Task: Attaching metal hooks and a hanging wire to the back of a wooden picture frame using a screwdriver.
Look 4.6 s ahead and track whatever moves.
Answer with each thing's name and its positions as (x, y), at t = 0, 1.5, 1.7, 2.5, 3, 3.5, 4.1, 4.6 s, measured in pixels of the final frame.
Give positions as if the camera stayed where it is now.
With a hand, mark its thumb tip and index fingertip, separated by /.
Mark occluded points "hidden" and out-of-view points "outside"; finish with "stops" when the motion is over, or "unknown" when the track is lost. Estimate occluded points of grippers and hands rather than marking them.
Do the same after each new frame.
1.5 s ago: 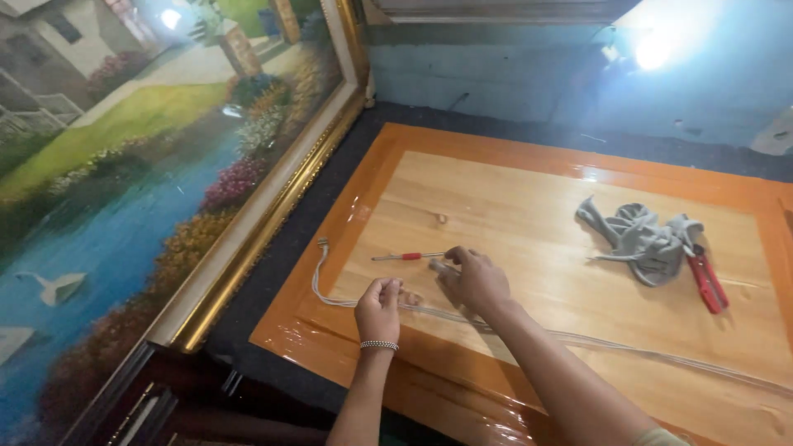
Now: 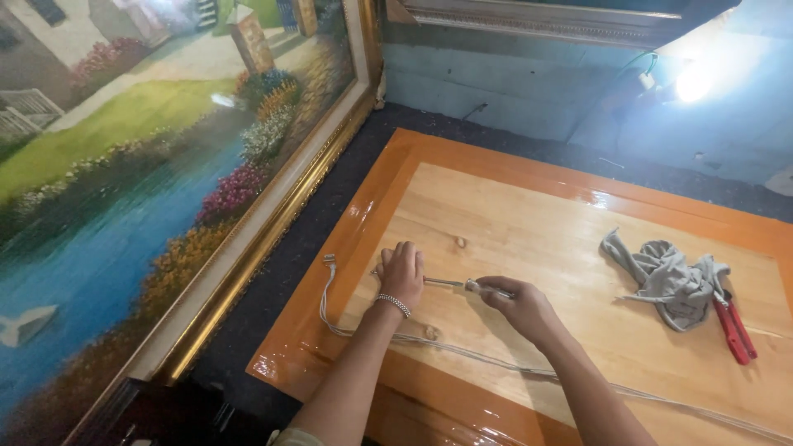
screwdriver with red collar: (466, 285) (367, 262) (370, 260) (370, 261) (372, 261) (366, 263) (349, 264) (349, 267)
hanging wire with metal hook: (502, 363) (367, 334) stops
left hand: (420, 254)/(416, 262) (313, 258)/(321, 258) (321, 272)/(325, 272) (319, 271)/(320, 274) (317, 267)/(323, 259) (309, 260)/(316, 267) (315, 256)/(314, 252) (310, 251)/(313, 246)
right hand: (481, 292)/(477, 280) (381, 267)/(373, 275) (386, 268)/(377, 276) (385, 268)/(374, 279) (388, 270)/(378, 283) (382, 270)/(374, 281) (361, 267)/(365, 265) (363, 271)/(367, 269)

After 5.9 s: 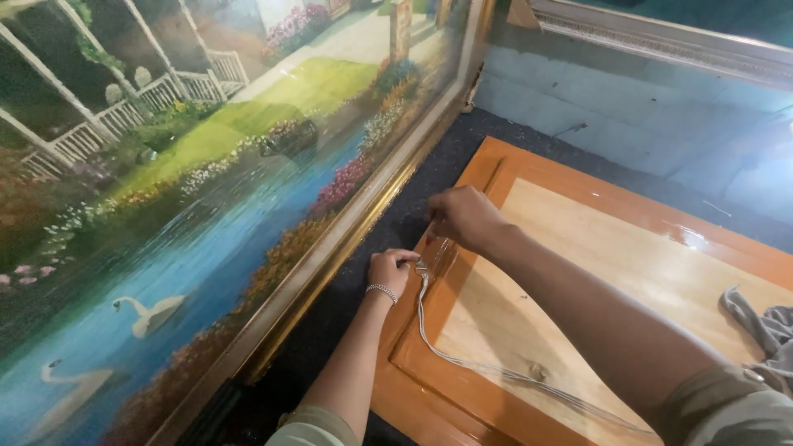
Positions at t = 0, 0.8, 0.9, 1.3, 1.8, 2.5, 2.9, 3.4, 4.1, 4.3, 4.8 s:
left hand: (406, 266)/(418, 259) (409, 265)/(421, 259) (410, 266)/(421, 259) (421, 290)/(425, 277) (424, 297)/(424, 276) (421, 298)/(417, 272) (422, 296)/(424, 270) stops
right hand: (434, 232)/(431, 223) (434, 234)/(430, 226) (432, 235)/(429, 227) (427, 237)/(430, 231) (432, 234)/(438, 223) (414, 217)/(417, 213) (423, 225)/(416, 225) (423, 216)/(412, 204) (417, 223)/(424, 229) (416, 214)/(431, 220) (420, 218)/(429, 216)

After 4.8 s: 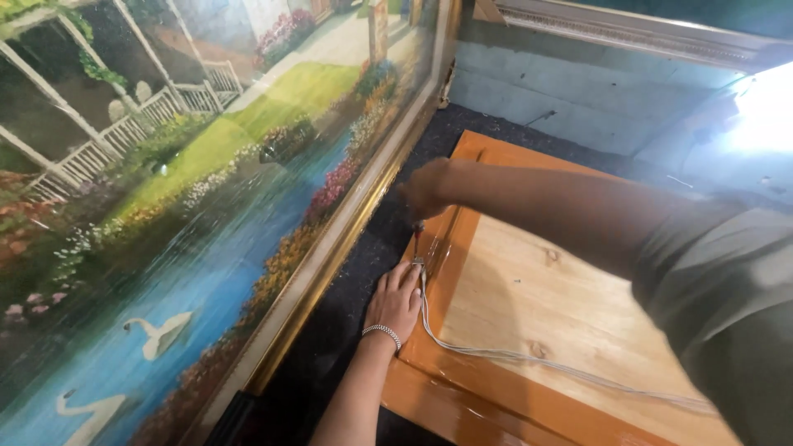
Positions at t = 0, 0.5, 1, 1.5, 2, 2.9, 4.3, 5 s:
right hand: (411, 211)/(419, 209) (423, 213)/(428, 213) (419, 221)/(408, 227) (407, 213)/(410, 215) (408, 218)/(414, 215) (405, 215)/(412, 216) (398, 220)/(413, 220) (415, 219)/(428, 212)

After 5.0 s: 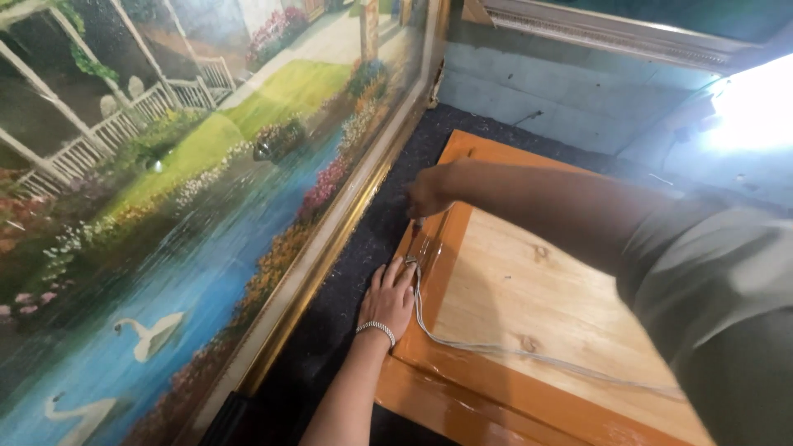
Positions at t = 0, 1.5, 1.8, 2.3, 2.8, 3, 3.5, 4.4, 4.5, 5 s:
right hand: (407, 214)/(420, 208) (391, 223)/(397, 227) (400, 226)/(391, 211) (409, 218)/(415, 218) (394, 215)/(405, 215) (404, 232)/(398, 221) (407, 217)/(417, 215) (412, 212)/(402, 212) (409, 215)/(404, 222) (414, 221)/(417, 216)

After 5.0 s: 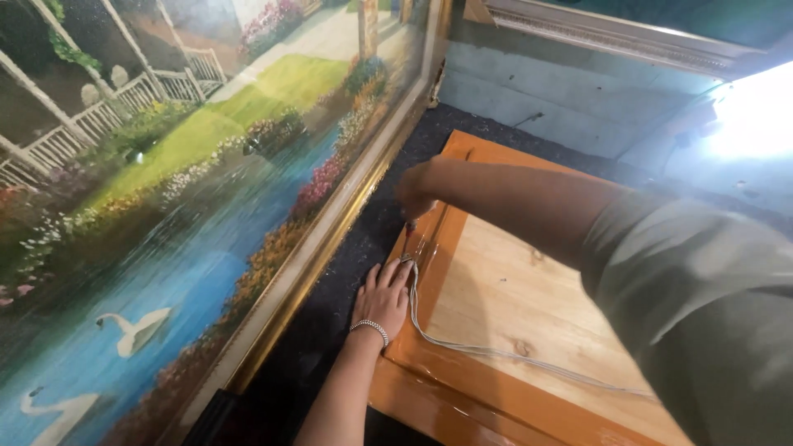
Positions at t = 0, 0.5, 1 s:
right hand: (410, 220)/(414, 215) (394, 222)/(399, 220) (390, 225)/(397, 225)

